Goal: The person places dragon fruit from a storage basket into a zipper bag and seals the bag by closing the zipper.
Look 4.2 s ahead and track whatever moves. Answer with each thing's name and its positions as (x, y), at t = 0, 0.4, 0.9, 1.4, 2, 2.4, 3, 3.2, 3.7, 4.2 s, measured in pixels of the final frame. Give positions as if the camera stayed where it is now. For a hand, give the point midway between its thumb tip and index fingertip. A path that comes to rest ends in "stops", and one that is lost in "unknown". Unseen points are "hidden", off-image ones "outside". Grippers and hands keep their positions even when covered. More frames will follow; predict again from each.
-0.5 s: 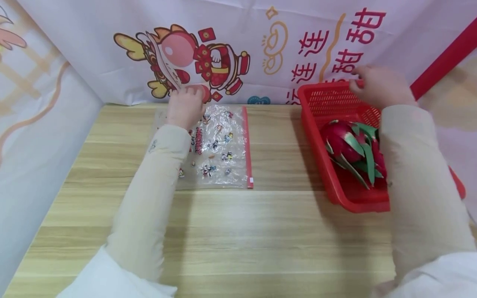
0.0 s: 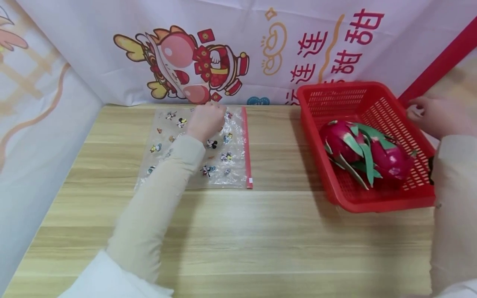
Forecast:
left hand: (217, 116) (230, 127) (246, 133) (248, 139) (247, 144) (246, 145) (245, 145) (244, 145) (246, 145) (243, 148)

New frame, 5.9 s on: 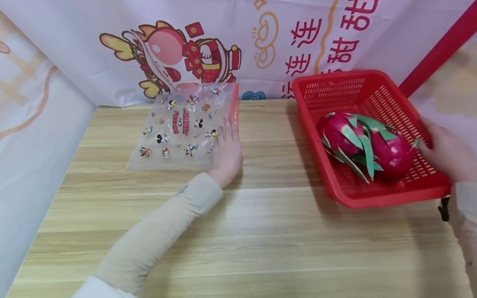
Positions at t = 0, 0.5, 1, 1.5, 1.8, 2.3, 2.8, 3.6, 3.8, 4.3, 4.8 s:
right hand: (415, 129) (415, 128) (416, 128) (417, 128) (419, 127) (435, 124) (449, 106) (357, 128) (347, 131) (332, 136) (331, 137)

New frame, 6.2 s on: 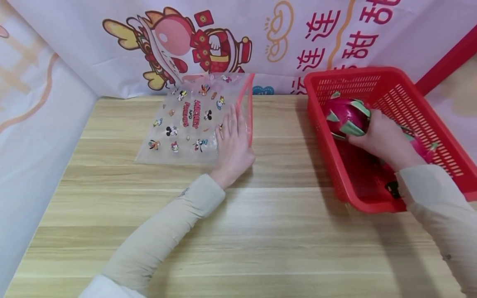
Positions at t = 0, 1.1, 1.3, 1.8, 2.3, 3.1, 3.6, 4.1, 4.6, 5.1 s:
pink dragon fruit with green leaves: (348, 118) (347, 116) (349, 116) (348, 116) (355, 106) (353, 80) (321, 86) (293, 95) (269, 102) (251, 100)
right hand: (350, 123) (346, 115) (349, 115) (348, 114) (360, 108) (368, 86) (335, 92) (304, 101) (279, 107) (259, 103)

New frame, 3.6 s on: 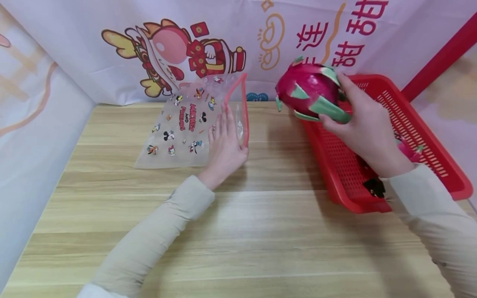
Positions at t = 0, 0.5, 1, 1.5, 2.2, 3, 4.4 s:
clear cartoon-printed zipper bag: (196, 123) (195, 123) (193, 122) (191, 120) (184, 125) (187, 125) (187, 128)
pink dragon fruit with green leaves: (310, 92) (284, 101) (261, 107) (244, 105) (245, 127) (251, 142) (243, 137)
left hand: (234, 127) (233, 124) (231, 123) (227, 118) (226, 120) (229, 123) (229, 127)
right hand: (323, 97) (295, 106) (271, 112) (252, 108) (244, 106) (252, 141) (241, 138)

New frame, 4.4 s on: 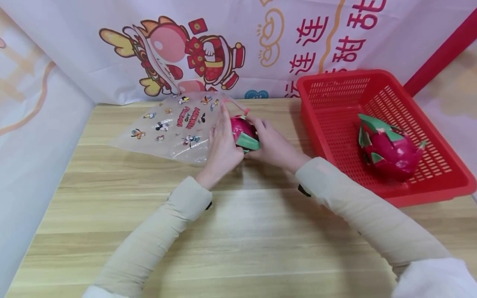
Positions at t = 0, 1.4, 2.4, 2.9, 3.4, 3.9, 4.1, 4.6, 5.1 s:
pink dragon fruit with green leaves: (243, 135) (237, 126) (227, 122) (228, 123) (220, 123) (216, 120) stops
left hand: (228, 125) (222, 123) (225, 128) (222, 115) unknown
right hand: (241, 136) (243, 123) (235, 122) (239, 127) (237, 122) (244, 120) (247, 118) stops

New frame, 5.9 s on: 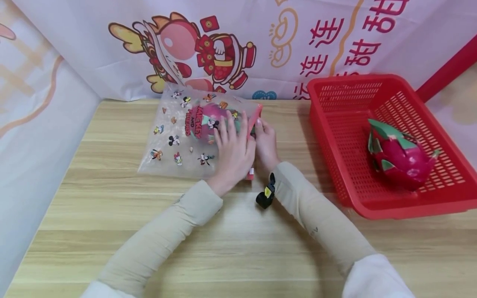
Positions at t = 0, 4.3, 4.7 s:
pink dragon fruit with green leaves: (402, 158) (399, 156) (390, 157)
right hand: (250, 118) (389, 152) (392, 153)

